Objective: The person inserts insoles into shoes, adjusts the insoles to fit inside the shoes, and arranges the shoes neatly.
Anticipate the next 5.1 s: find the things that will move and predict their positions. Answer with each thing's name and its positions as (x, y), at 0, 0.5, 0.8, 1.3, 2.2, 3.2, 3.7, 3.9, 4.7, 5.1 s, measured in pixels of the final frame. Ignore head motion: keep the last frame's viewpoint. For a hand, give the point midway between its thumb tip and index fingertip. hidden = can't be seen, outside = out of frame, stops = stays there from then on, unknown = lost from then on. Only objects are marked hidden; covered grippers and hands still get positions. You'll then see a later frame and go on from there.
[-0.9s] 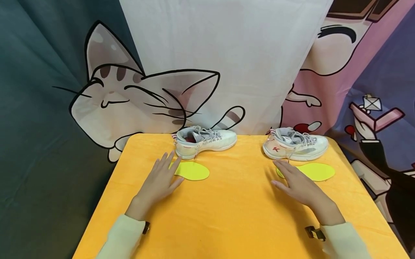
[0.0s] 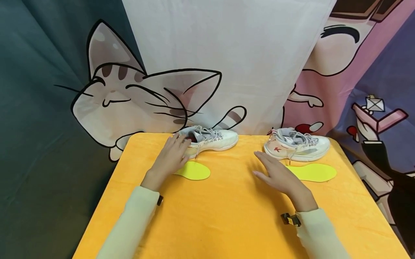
white sneaker: (206, 142) (206, 142) (207, 141) (206, 142) (217, 148) (227, 164) (226, 167) (226, 166) (228, 171) (233, 174)
left hand: (188, 148) (187, 145) (188, 145) (189, 145) (200, 154) (215, 174) (211, 151) (211, 155) (219, 171) (226, 178)
right hand: (254, 163) (245, 164) (242, 161) (238, 157) (228, 156) (237, 169) (235, 175) (233, 175) (237, 170) (240, 171)

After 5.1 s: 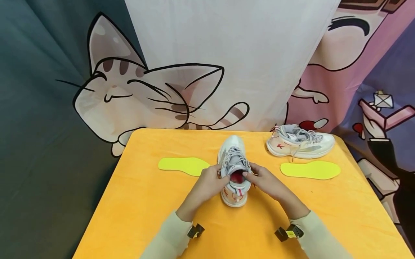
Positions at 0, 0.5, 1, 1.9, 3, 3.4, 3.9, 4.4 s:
left hand: (228, 175) (227, 177) (235, 174) (236, 164) (234, 152) stops

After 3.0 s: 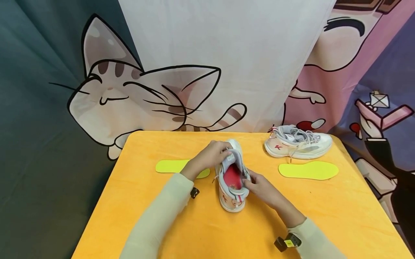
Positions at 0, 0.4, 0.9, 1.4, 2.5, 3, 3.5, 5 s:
left hand: (232, 154) (230, 152) (229, 152) (231, 153) (229, 156) (238, 154) (242, 155) (232, 160)
right hand: (241, 175) (241, 176) (241, 176) (243, 167) (240, 160) (240, 173) (239, 174) (238, 161)

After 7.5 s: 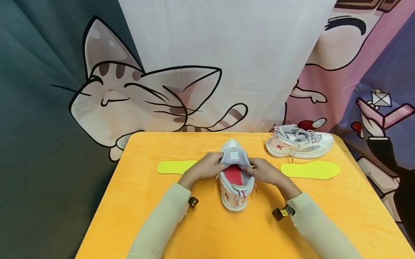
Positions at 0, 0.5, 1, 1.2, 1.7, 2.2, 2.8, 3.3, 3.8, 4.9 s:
left hand: (227, 164) (228, 162) (230, 163) (231, 163) (231, 163) (234, 159) (237, 158) (237, 159) (239, 158) (192, 156)
right hand: (243, 167) (241, 165) (244, 170) (246, 168) (246, 167) (246, 168) (245, 169) (248, 179) (247, 176) (263, 161)

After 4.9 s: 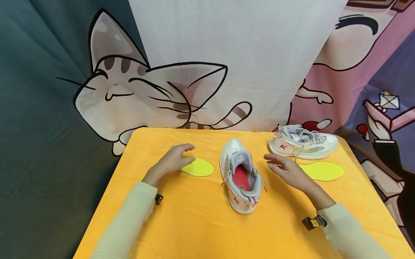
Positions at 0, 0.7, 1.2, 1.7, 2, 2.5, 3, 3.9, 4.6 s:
neon yellow insole: (191, 166) (189, 166) (188, 165) (187, 166) (187, 164) (196, 158) (215, 154) (245, 166) (244, 168)
left hand: (195, 153) (184, 162) (184, 162) (182, 161) (182, 161) (189, 156) (206, 153) (234, 155) (240, 146)
right hand: (266, 161) (266, 165) (265, 167) (267, 166) (268, 164) (271, 158) (260, 157) (257, 152) (252, 159)

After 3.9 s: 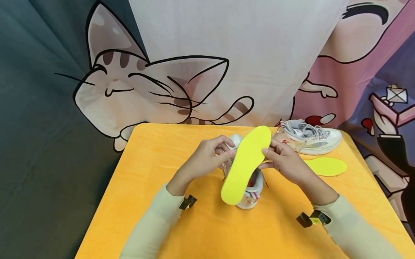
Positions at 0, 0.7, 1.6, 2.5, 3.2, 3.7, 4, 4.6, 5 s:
white sneaker: (253, 180) (253, 180) (253, 180) (253, 180) (243, 173) (243, 172) (243, 172) (242, 167) (240, 170)
neon yellow insole: (246, 163) (245, 165) (252, 160) (253, 147) (267, 155) (271, 156) (274, 156) (279, 155) (274, 155)
left hand: (235, 151) (242, 143) (234, 137) (239, 140) (244, 151) (245, 151) (244, 151) (233, 146) (231, 150)
right hand: (259, 149) (254, 155) (258, 165) (258, 151) (273, 157) (276, 157) (278, 158) stops

